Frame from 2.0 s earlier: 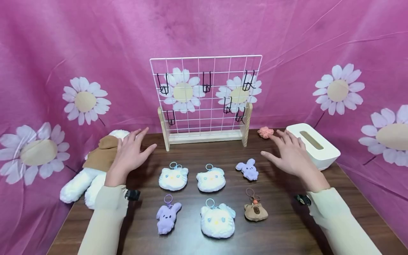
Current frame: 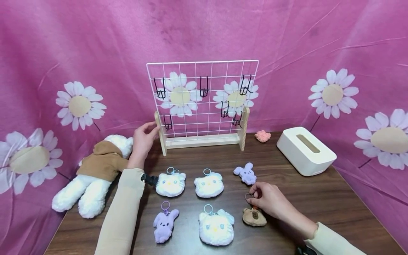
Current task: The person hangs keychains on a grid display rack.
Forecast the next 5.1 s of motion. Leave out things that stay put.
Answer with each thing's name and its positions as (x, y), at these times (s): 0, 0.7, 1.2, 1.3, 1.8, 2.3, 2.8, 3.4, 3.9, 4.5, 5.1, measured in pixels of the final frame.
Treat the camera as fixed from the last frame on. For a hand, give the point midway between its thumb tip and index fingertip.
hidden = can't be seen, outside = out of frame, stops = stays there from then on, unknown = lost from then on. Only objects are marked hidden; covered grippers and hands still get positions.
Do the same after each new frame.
brown capybara plush keychain: (254, 217) (254, 216) (252, 204) (252, 201) (251, 188) (250, 169) (246, 157) (241, 143) (239, 139) (237, 136) (237, 136)
right hand: (255, 201) (257, 197) (260, 190) (260, 187) (261, 173) (261, 155) (257, 142) (251, 129) (248, 126) (247, 123) (250, 125)

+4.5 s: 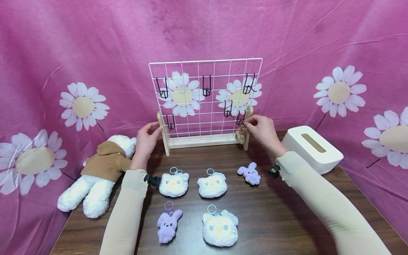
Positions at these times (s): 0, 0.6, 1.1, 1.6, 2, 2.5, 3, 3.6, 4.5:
right hand: (251, 122) (254, 124) (247, 145) (233, 178) (223, 199) (218, 213) (216, 213) (220, 214) (218, 207)

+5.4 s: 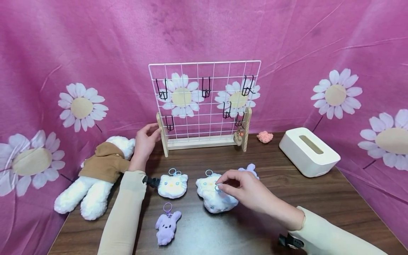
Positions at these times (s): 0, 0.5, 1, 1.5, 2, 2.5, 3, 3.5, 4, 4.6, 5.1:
white cat plush keychain with blue bow: (220, 200) (219, 192) (226, 172) (229, 155) (229, 141) (229, 137) (227, 133) stops
right hand: (223, 190) (226, 175) (233, 157) (237, 137) (237, 121) (237, 118) (237, 117) (236, 115) (235, 113) (244, 122) (225, 162)

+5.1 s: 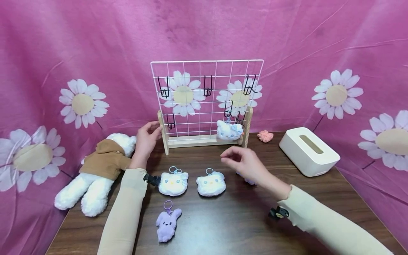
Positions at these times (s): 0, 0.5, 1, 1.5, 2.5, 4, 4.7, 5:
purple bunny plush keychain: (167, 225) (167, 225) (167, 225) (167, 225) (166, 227) (167, 228) (163, 207) (163, 196)
right hand: (226, 160) (198, 186) (178, 197) (172, 204) (168, 209) (166, 210) (162, 197) (163, 184)

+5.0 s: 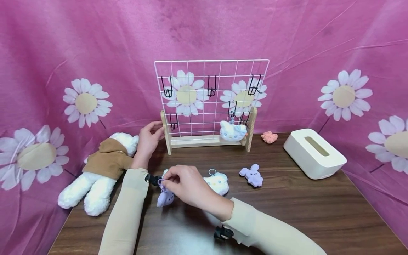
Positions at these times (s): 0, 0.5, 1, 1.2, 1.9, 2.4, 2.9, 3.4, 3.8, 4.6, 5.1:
purple bunny plush keychain: (166, 197) (168, 171) (172, 154) (174, 150) (176, 143) (176, 140) stops
right hand: (165, 185) (169, 159) (174, 142) (176, 136) (179, 130) (179, 126) (183, 129) (197, 140) (219, 146) (253, 156) (262, 164)

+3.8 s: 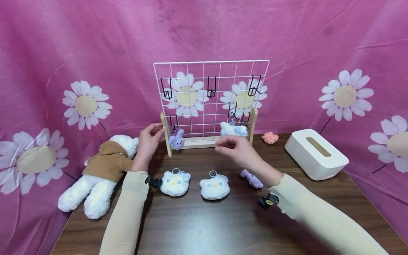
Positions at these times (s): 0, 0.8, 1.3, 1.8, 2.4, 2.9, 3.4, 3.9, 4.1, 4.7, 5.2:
purple bunny plush keychain: (252, 179) (252, 179) (252, 179) (252, 180) (252, 181) (250, 181) (257, 176) (256, 163) (256, 159) (259, 132) (258, 116)
right hand: (220, 148) (254, 157) (263, 165) (263, 172) (259, 177) (261, 173) (262, 160) (262, 152) (262, 145) (265, 111) (269, 91)

